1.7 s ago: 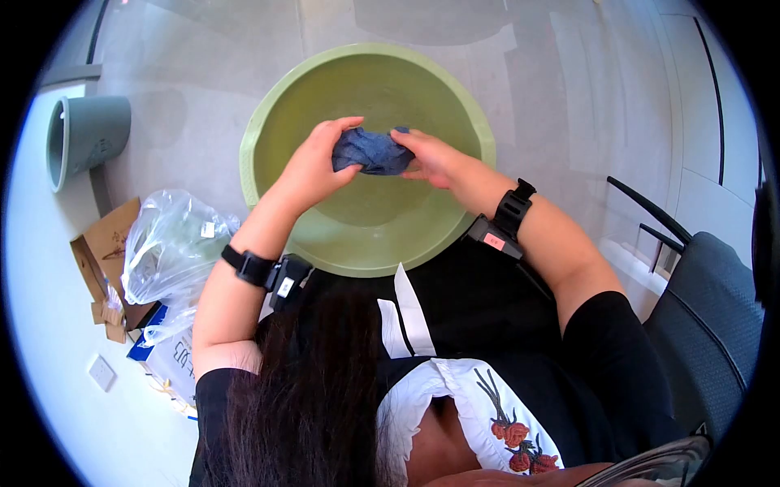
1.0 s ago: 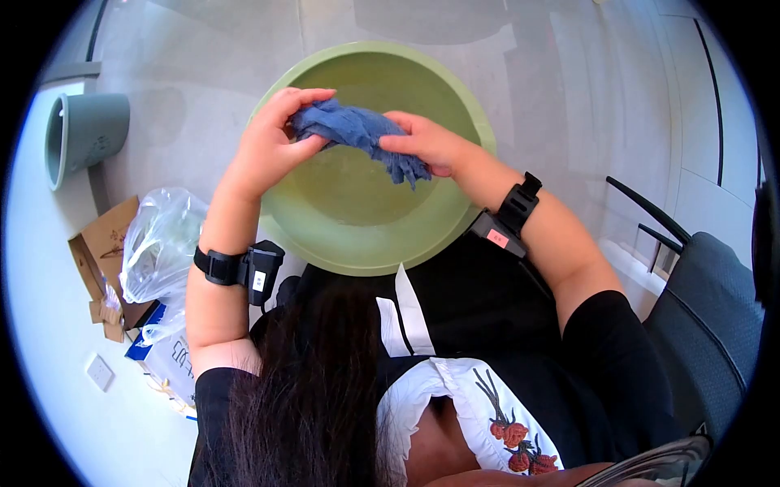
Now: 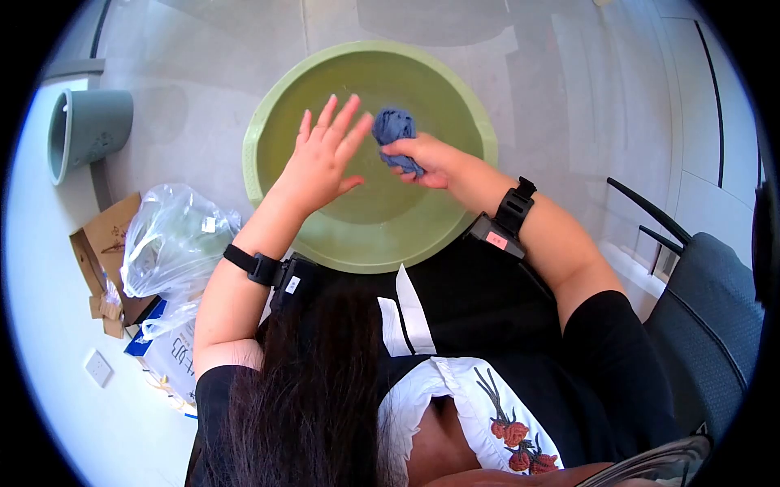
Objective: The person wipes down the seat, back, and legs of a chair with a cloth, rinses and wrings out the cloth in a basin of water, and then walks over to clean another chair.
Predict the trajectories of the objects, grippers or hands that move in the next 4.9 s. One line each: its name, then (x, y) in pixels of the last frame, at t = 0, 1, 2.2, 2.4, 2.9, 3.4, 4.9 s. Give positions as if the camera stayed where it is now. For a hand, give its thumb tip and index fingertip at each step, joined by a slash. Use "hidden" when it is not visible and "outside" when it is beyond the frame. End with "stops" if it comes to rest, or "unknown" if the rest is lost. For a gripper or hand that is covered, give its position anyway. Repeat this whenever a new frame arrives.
blue cloth: (396, 134) (385, 168) (388, 199) (383, 180) (384, 176) (383, 169) (380, 190)
left hand: (360, 182)/(376, 124) (390, 174)/(381, 170) (377, 179)/(395, 160) (368, 177)/(373, 164) (389, 182)/(386, 175) (386, 181)/(380, 162) (387, 196)/(384, 187)
right hand: (379, 152)/(381, 149) (385, 159)/(386, 150) (374, 211)/(380, 207) (377, 203)/(380, 186) (389, 169)/(389, 158) (391, 173)/(389, 160) (390, 186)/(386, 173)

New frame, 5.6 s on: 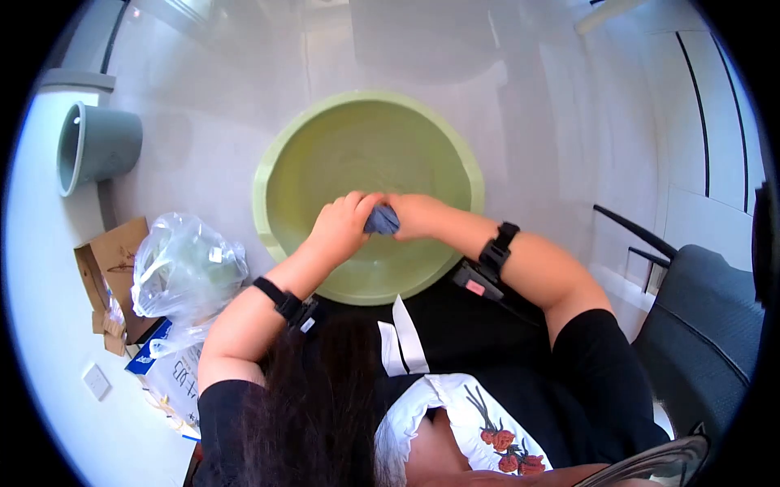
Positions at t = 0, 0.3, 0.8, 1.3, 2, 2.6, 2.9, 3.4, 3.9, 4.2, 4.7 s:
blue cloth: (381, 220) (396, 221) (385, 388) hidden hidden hidden hidden hidden hidden hidden hidden
left hand: (366, 226)/(373, 198) (334, 252)/(345, 223) (439, 429)/(380, 329) unknown
right hand: (400, 232)/(390, 206) (419, 238)/(415, 213) (399, 477)/(447, 355) unknown

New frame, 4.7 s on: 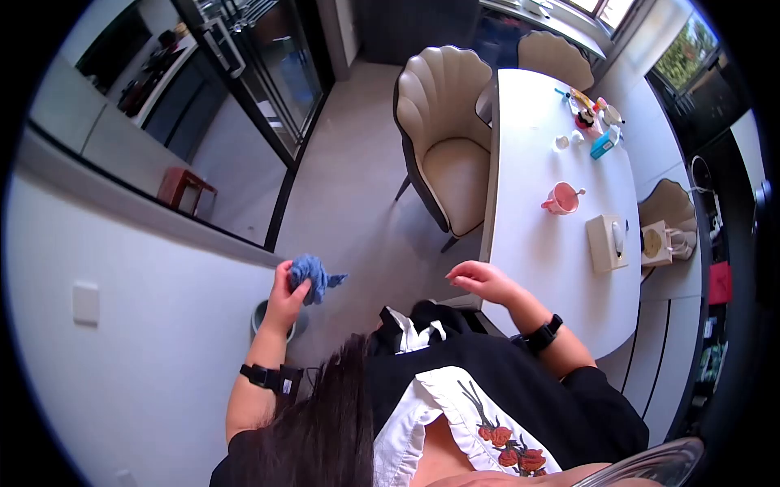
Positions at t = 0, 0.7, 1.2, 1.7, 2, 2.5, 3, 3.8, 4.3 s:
blue cloth: (311, 278) (301, 89) (342, 54) (414, 57) (422, 41) (421, 39) (420, 31) (438, 64) (439, 91)
beige shell-back chair: (446, 141) (446, 141) (446, 141) (446, 141) (446, 141) (446, 141) (446, 141) (446, 141) (457, 121)
left hand: (309, 282)/(300, 261) (302, 95)/(294, 85) (323, 52)/(329, 48) (405, 50)/(411, 53) (414, 24)/(429, 34) (410, 31)/(412, 28) (413, 9)/outside (411, 44)/(419, 45) (405, 91)/(403, 86)
right hand: (459, 280)/(453, 277) (306, 102)/(310, 86) (356, 57)/(363, 53) (420, 57)/(425, 62) (444, 37)/(435, 41) (431, 40)/(440, 44) (425, 56)/(430, 68) (417, 89)/(422, 90) (420, 84)/(440, 95)

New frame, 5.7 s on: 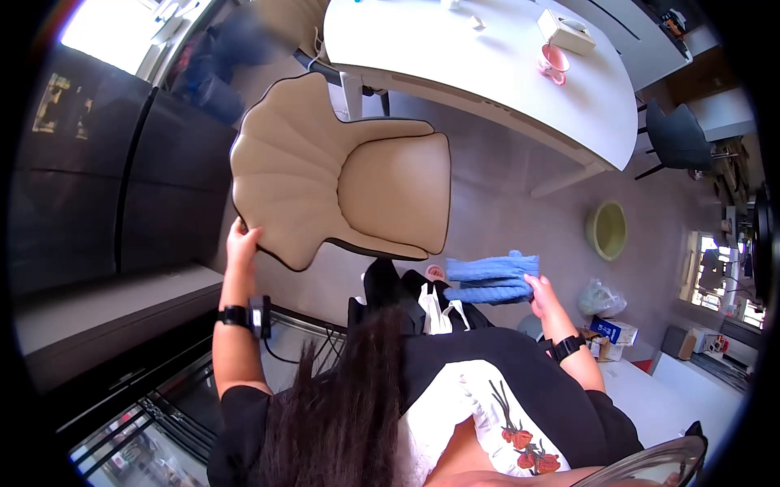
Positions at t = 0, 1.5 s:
blue cloth: (494, 279) (251, 178)
beige shell-back chair: (341, 177) (213, 151)
left hand: (262, 229)/(258, 215) (252, 232)/(246, 206)
right hand: (527, 274)/(522, 268) (250, 222)/(232, 207)

